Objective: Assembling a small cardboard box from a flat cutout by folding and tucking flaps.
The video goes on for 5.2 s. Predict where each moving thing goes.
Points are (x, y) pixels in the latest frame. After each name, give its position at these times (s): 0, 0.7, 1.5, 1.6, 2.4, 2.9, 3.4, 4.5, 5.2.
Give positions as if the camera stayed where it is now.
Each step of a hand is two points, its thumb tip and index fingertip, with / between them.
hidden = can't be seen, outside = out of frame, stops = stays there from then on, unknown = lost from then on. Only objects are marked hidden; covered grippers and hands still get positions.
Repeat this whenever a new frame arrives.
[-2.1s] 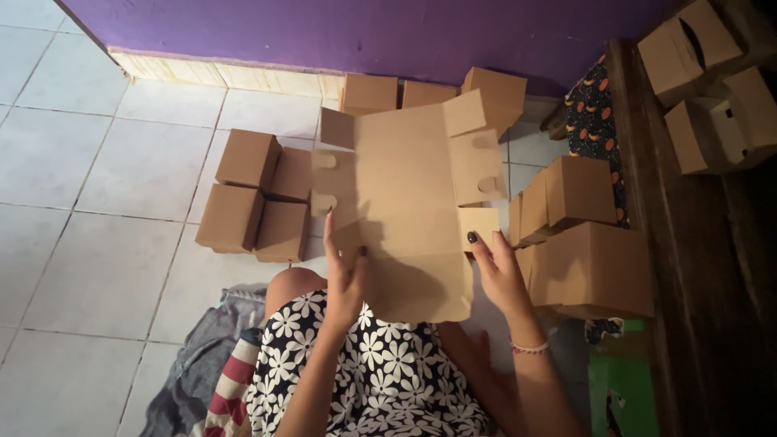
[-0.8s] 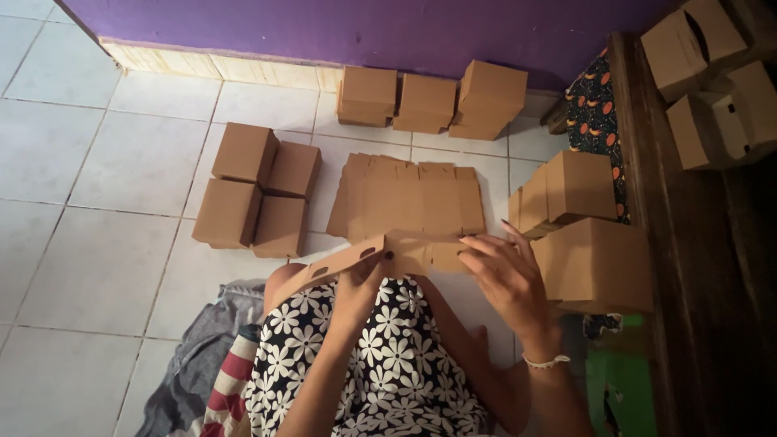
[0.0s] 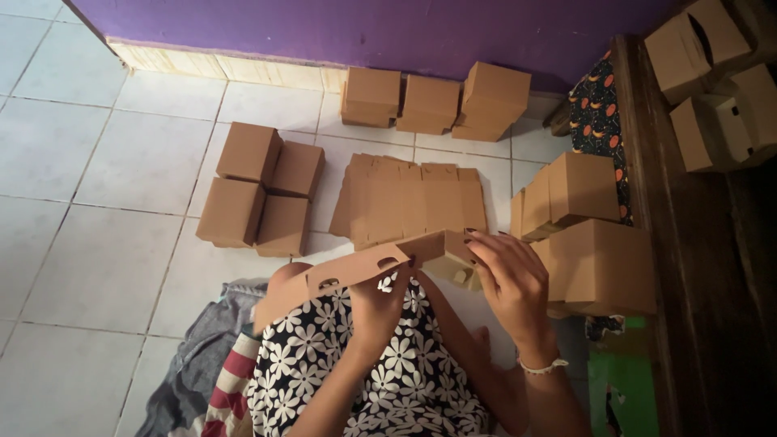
brown cardboard box cutout: (391, 259) (391, 282) (394, 276) (409, 262) (428, 249) (396, 211) (410, 235) (400, 238) (398, 246)
left hand: (409, 263)/(405, 259) (437, 254)/(407, 259) (415, 266)/(409, 252) (414, 270)/(419, 255) (377, 253)/(370, 224) (376, 237)/(374, 246) (394, 261)/(385, 242) (408, 267)/(411, 263) (407, 246)/(406, 246)
right hand: (472, 248)/(464, 241) (457, 254)/(451, 233) (459, 257)/(461, 227) (473, 242)/(465, 225) (472, 213)/(459, 208) (448, 242)/(454, 208) (438, 279)/(423, 263) (443, 240)/(453, 239) (423, 258)/(426, 256)

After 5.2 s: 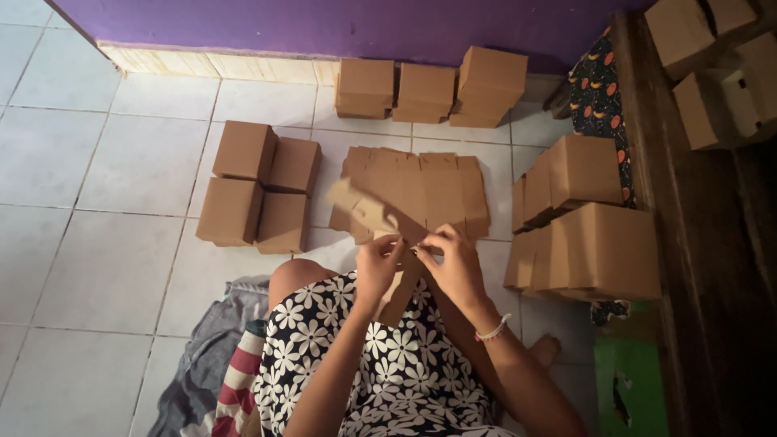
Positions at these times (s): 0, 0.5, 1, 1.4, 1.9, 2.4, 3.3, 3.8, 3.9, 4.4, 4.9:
brown cardboard box cutout: (393, 240) (394, 232) (394, 243) (394, 242) (394, 243) (394, 243) (392, 242) (392, 242) (391, 243) (414, 217) (424, 218)
left hand: (402, 241)/(402, 240) (405, 255)/(405, 237) (412, 251)/(414, 254) (413, 249)/(415, 253) (410, 248)/(413, 250) (408, 250)/(408, 249) (403, 247)/(409, 246) (408, 257)/(406, 241) (416, 256)/(417, 260) (423, 271)/(431, 262) (437, 274)/(441, 273)
right hand: (419, 252)/(422, 250) (430, 241)/(432, 237) (428, 257)/(430, 254) (431, 256)/(432, 254) (427, 257)/(428, 255) (426, 263)/(430, 261) (424, 263)/(420, 260) (435, 284)/(412, 257) (434, 276)/(418, 253) (427, 264)/(466, 205) (435, 272)/(472, 240)

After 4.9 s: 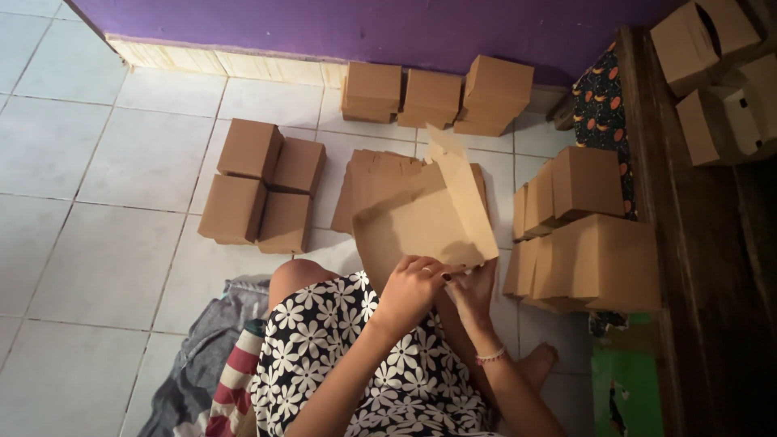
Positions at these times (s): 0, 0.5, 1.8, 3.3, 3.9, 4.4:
brown cardboard box cutout: (431, 221) (427, 240) (392, 229) (394, 249) stops
left hand: (444, 276)/(448, 275) (369, 217)/(403, 232) (395, 238)/(393, 218) (436, 264)/(417, 254) (442, 264)/(426, 261) (438, 263)/(426, 262)
right hand: (439, 275)/(477, 244) (427, 303)/(476, 245) (447, 267)/(456, 253) (450, 257)/(453, 256) (448, 260)/(453, 258) (446, 264)/(451, 264)

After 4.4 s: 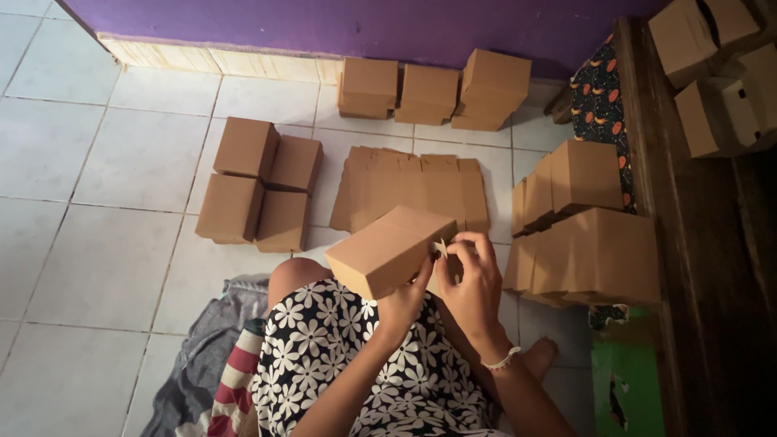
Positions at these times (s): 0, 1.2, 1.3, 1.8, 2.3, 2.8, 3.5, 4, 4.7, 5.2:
brown cardboard box cutout: (395, 249) (391, 249) (390, 249) (390, 250) (385, 252) (386, 240) (385, 240) (405, 239) (401, 244) (395, 267)
left hand: (436, 259)/(423, 257) (430, 260)/(420, 253) (421, 265)/(422, 252) (433, 260)/(420, 252) (432, 258)/(419, 253) (421, 259)/(419, 256) (378, 227)/(374, 224) (445, 293)/(440, 264) (410, 264)/(424, 229) (375, 228)/(380, 196)
right hand: (443, 259)/(448, 259) (447, 255)/(446, 254) (445, 254)/(446, 254) (440, 253)/(442, 255) (430, 248)/(432, 251) (409, 268)/(409, 233) (418, 275)/(433, 233) (447, 245)/(452, 238) (441, 236)/(449, 238) (454, 219)/(450, 211)

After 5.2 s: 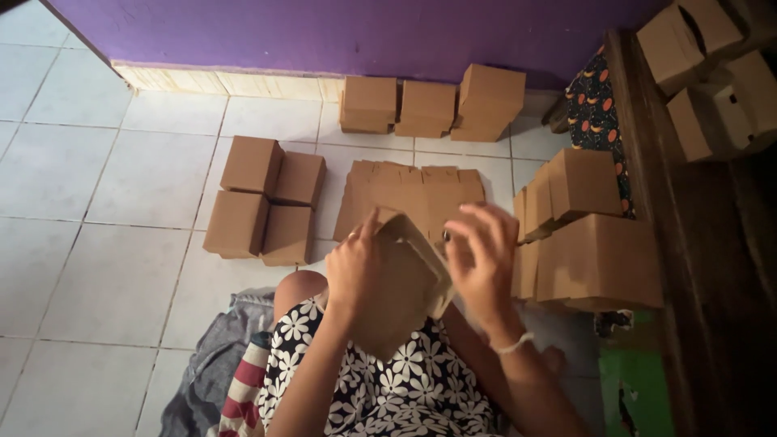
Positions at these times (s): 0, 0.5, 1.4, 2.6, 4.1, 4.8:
brown cardboard box cutout: (395, 279) (435, 232) (415, 246) (419, 243) (410, 249) (412, 247)
left hand: (373, 241)/(377, 209) (404, 253)/(404, 262) (398, 265)/(390, 244) (401, 265)/(392, 267) (410, 272)/(409, 278) (412, 269)/(407, 276)
right hand: (449, 231)/(445, 224) (405, 286)/(409, 256) (446, 261)/(450, 265) (430, 284)/(432, 282) (431, 280)/(423, 285) (432, 272)/(425, 278)

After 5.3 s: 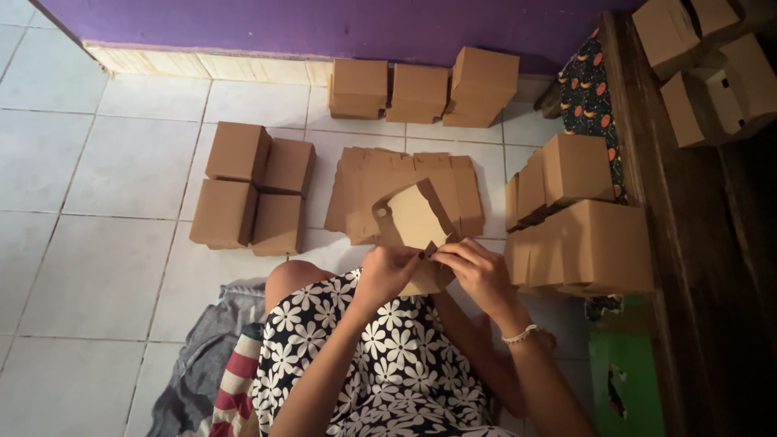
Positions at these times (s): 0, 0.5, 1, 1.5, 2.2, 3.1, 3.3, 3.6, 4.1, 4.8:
brown cardboard box cutout: (415, 234) (430, 238) (447, 252) (455, 253) (456, 262) (441, 286) (444, 291) (447, 285) (454, 261) (473, 217)
left hand: (421, 259)/(422, 256) (433, 259)/(432, 259) (442, 261)/(443, 259) (443, 267)/(447, 262) (448, 272)/(442, 282) (435, 326)/(434, 288) (436, 327)/(438, 310) (446, 320)/(447, 307) (445, 292)/(452, 281) (455, 299)/(444, 266)
right hand: (446, 255)/(435, 257) (451, 259)/(447, 262) (469, 264)/(457, 260) (471, 272)/(465, 259) (469, 278)/(464, 282) (455, 316)/(453, 316) (453, 308)/(449, 312) (460, 305)/(460, 310) (469, 282)/(467, 274) (493, 256)/(526, 229)

